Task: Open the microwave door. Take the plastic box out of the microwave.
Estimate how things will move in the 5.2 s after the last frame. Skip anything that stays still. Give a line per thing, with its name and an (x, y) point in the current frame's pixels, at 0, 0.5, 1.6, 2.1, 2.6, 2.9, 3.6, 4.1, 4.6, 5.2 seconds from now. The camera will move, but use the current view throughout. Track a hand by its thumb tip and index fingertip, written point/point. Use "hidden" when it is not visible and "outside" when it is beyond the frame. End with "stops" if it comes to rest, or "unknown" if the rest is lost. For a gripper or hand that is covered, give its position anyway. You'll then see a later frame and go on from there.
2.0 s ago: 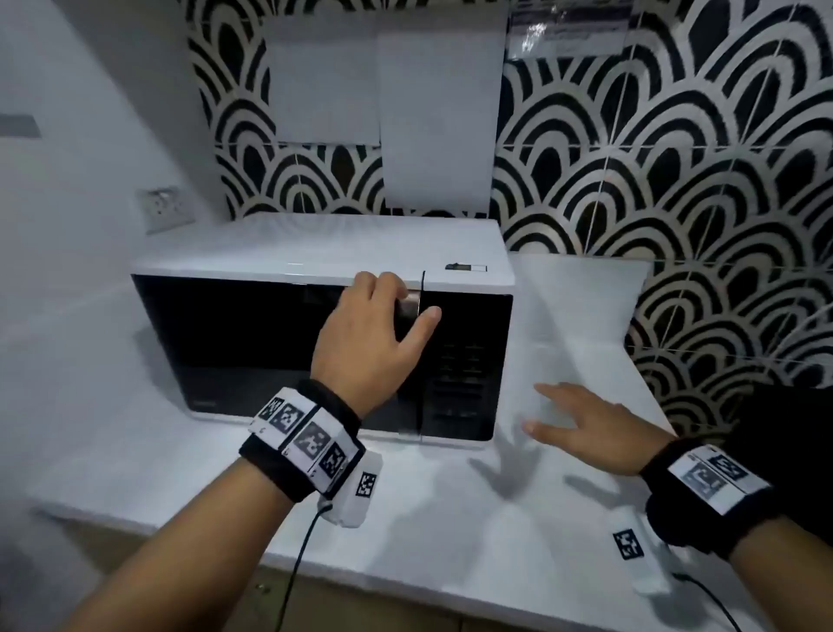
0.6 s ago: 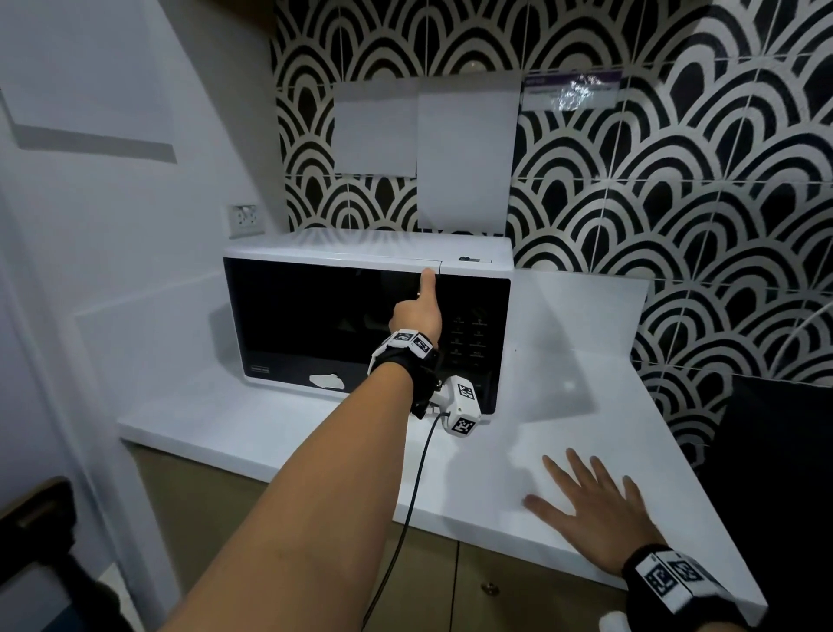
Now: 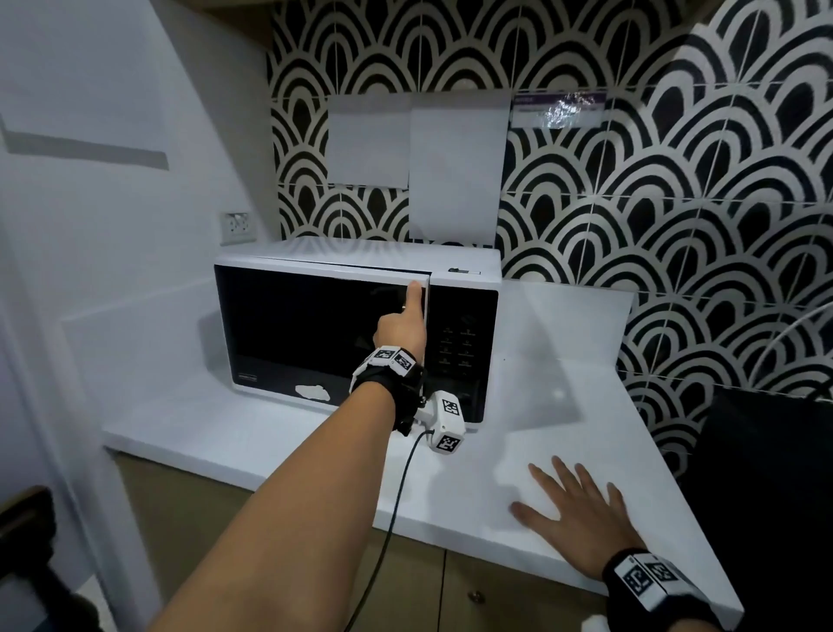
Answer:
black microwave door with white frame: (323, 336) (279, 364) (128, 388) (85, 386) (97, 385) stops
clear plastic box: hidden hidden (341, 340) (341, 340) (341, 340) (341, 340) (351, 336) (350, 340) (352, 375) (481, 445)
left hand: (420, 277)/(427, 332) (352, 307)/(326, 357) (192, 334)/(108, 308) (156, 342)/(77, 301) (337, 353)/(302, 344) (357, 348)/(298, 330) (360, 351)/(333, 336) (357, 355)/(334, 333) (365, 403)/(340, 371) (507, 493)/(470, 442)
right hand: (516, 503)/(533, 461) (516, 507)/(532, 465) (516, 507)/(533, 465) (517, 506)/(533, 465) (517, 505)/(531, 462) (518, 501)/(530, 457) (519, 501)/(527, 456) (518, 500)/(529, 459) (531, 505)/(545, 467) (610, 519)/(633, 487)

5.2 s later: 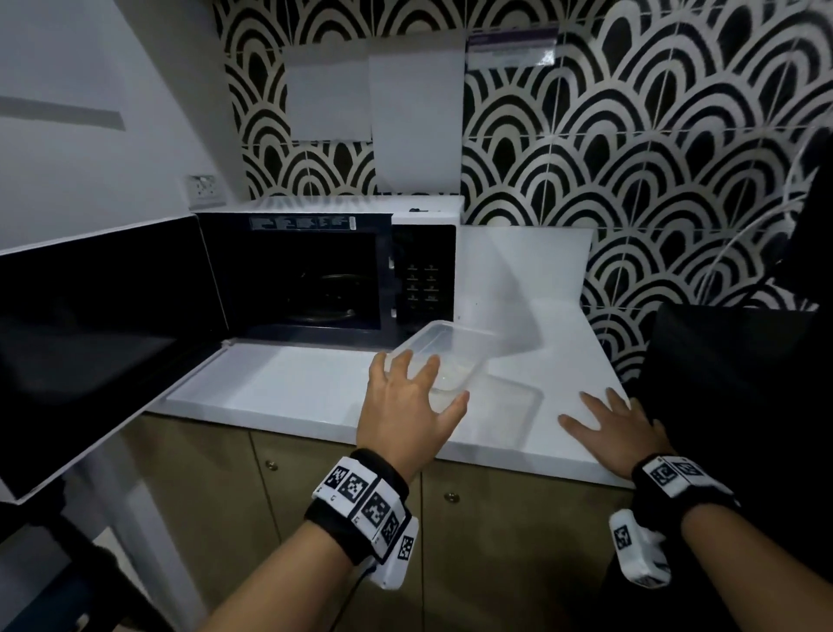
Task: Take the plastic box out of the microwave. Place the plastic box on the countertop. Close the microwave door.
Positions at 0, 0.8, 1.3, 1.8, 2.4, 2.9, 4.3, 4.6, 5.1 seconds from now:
clear plastic box: (442, 360) (534, 316) (516, 312) (513, 320) stops
left hand: (463, 392)/(432, 359) (565, 326)/(531, 316) (548, 314)/(515, 310) (545, 339)/(516, 329) (553, 324)/(520, 325) (557, 317)/(522, 307) unknown

